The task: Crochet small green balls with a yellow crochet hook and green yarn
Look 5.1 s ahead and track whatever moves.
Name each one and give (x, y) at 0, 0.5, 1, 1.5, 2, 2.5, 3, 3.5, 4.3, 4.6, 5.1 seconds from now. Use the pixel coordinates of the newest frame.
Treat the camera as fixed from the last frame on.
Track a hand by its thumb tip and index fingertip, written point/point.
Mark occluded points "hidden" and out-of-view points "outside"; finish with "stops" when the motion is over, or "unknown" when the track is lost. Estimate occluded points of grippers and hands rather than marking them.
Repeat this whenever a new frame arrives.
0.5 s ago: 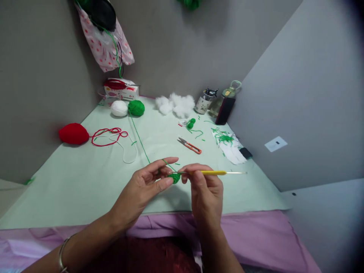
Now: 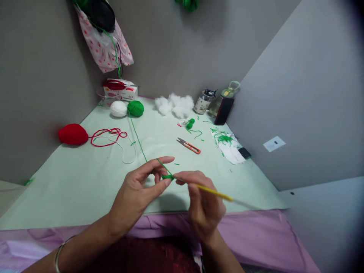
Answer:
yellow crochet hook: (213, 192) (208, 182) (205, 178) (212, 187) (205, 182) (204, 174) (207, 172) (205, 172) (209, 176) (204, 178) (203, 175)
left hand: (174, 177)/(173, 159) (176, 175)/(175, 154) (174, 173)/(175, 156) (170, 174)/(170, 155) (175, 176)/(175, 157) (172, 174)/(173, 157) (170, 174)/(175, 156) (172, 175)/(174, 159) (171, 172)/(171, 153) (174, 174)/(167, 150) (174, 172)/(175, 156)
right hand: (187, 185)/(177, 179) (186, 174)/(177, 174) (188, 171)/(181, 171) (187, 180)/(176, 175) (185, 175)/(177, 175) (188, 171)/(180, 172) (192, 168)/(184, 169) (192, 169)/(183, 170) (191, 174)/(181, 174) (181, 176)/(173, 171) (186, 170)/(179, 169)

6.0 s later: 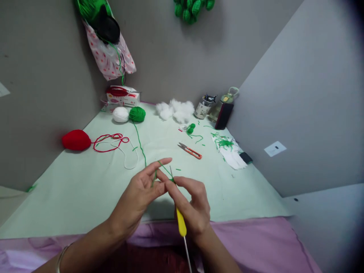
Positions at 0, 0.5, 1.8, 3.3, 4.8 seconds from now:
yellow crochet hook: (180, 218) (203, 192) (206, 176) (214, 186) (201, 212)
left hand: (175, 179)/(172, 160) (175, 178)/(172, 157) (176, 181)/(177, 165) (174, 180)/(174, 164) (173, 182)/(171, 164)
right hand: (177, 191)/(167, 184) (180, 184)/(172, 178) (194, 176)/(186, 177) (194, 181)/(186, 181) (180, 193)/(172, 184)

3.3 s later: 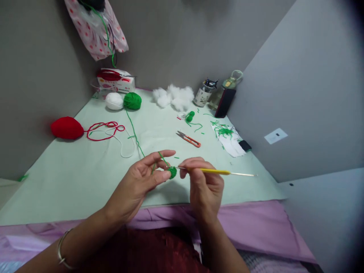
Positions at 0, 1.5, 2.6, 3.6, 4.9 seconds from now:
yellow crochet hook: (214, 171) (200, 198) (200, 159) (204, 171) (213, 162)
left hand: (171, 167)/(171, 151) (171, 169)/(169, 151) (172, 173)/(176, 154) (179, 168)/(174, 148) (174, 166)/(176, 152)
right hand: (193, 167)/(185, 168) (178, 180)/(169, 171) (193, 160)/(184, 165) (180, 167)/(171, 168) (196, 160)/(189, 163)

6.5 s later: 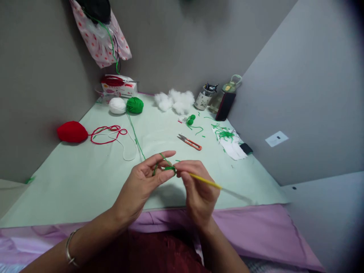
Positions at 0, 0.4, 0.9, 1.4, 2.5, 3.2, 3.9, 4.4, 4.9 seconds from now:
yellow crochet hook: (205, 180) (210, 173) (209, 164) (215, 168) (207, 170) (211, 181) (219, 183) (204, 187) (205, 178)
small green crochet piece: (171, 169) (170, 171) (170, 172) (170, 173) (173, 174) (163, 172) (167, 172) (168, 170) (171, 170)
left hand: (176, 169)/(175, 153) (175, 169)/(175, 155) (172, 169)/(175, 157) (174, 167)/(174, 164) (176, 169)/(173, 148) (166, 170)/(164, 151) (171, 169)/(172, 154) (172, 165)/(175, 154) (177, 167)/(177, 152)
right hand: (179, 173)/(172, 168) (189, 166)/(181, 168) (194, 164)/(185, 167) (196, 164)/(187, 165) (187, 166)/(179, 169) (185, 177)/(174, 176) (190, 174)/(180, 173) (182, 172)/(175, 168) (182, 170)/(176, 168)

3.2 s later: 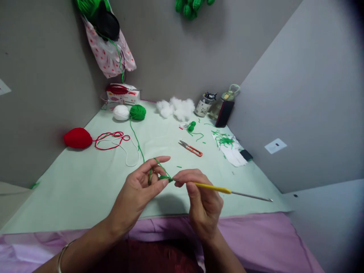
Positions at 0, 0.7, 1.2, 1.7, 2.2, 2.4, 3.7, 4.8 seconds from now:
yellow crochet hook: (213, 188) (221, 191) (206, 194) (207, 185) (210, 175) (210, 179) (194, 207) (222, 190)
small green crochet piece: (167, 179) (171, 179) (172, 177) (175, 177) (176, 181) (176, 178) (172, 181) (168, 176)
left hand: (169, 176)/(168, 158) (175, 176)/(175, 161) (176, 172)/(178, 161) (180, 174)/(180, 159) (181, 179)/(181, 162) (177, 175)/(179, 163) (177, 175)/(178, 164) (173, 174)/(173, 160)
right hand: (188, 184)/(178, 183) (193, 181)/(183, 180) (185, 179)/(179, 175) (185, 177)/(179, 175) (194, 173)/(187, 176) (191, 173)/(183, 173) (181, 185)/(176, 177) (190, 183)/(181, 180)

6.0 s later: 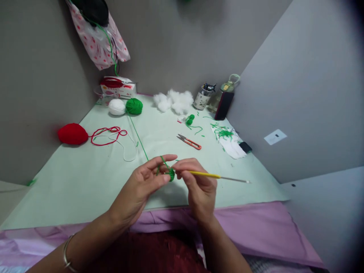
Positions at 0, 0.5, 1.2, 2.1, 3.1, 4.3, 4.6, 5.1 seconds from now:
yellow crochet hook: (205, 174) (211, 171) (203, 190) (216, 171) (215, 175) (203, 161) (205, 186) (187, 204)
small green crochet piece: (171, 174) (170, 173) (166, 172) (167, 170) (165, 169) (163, 171) (160, 171) (164, 174)
left hand: (173, 171)/(174, 154) (173, 169)/(173, 156) (171, 173)/(170, 155) (172, 168)/(174, 157) (168, 167)/(171, 153) (166, 169)/(168, 154) (164, 168)/(163, 149) (166, 165)/(170, 153)
right hand: (185, 170)/(178, 171) (190, 168)/(181, 169) (180, 180)/(170, 175) (190, 169)/(183, 168) (189, 170)/(179, 169) (188, 162)/(178, 166) (181, 177)/(169, 176) (177, 179)/(165, 174)

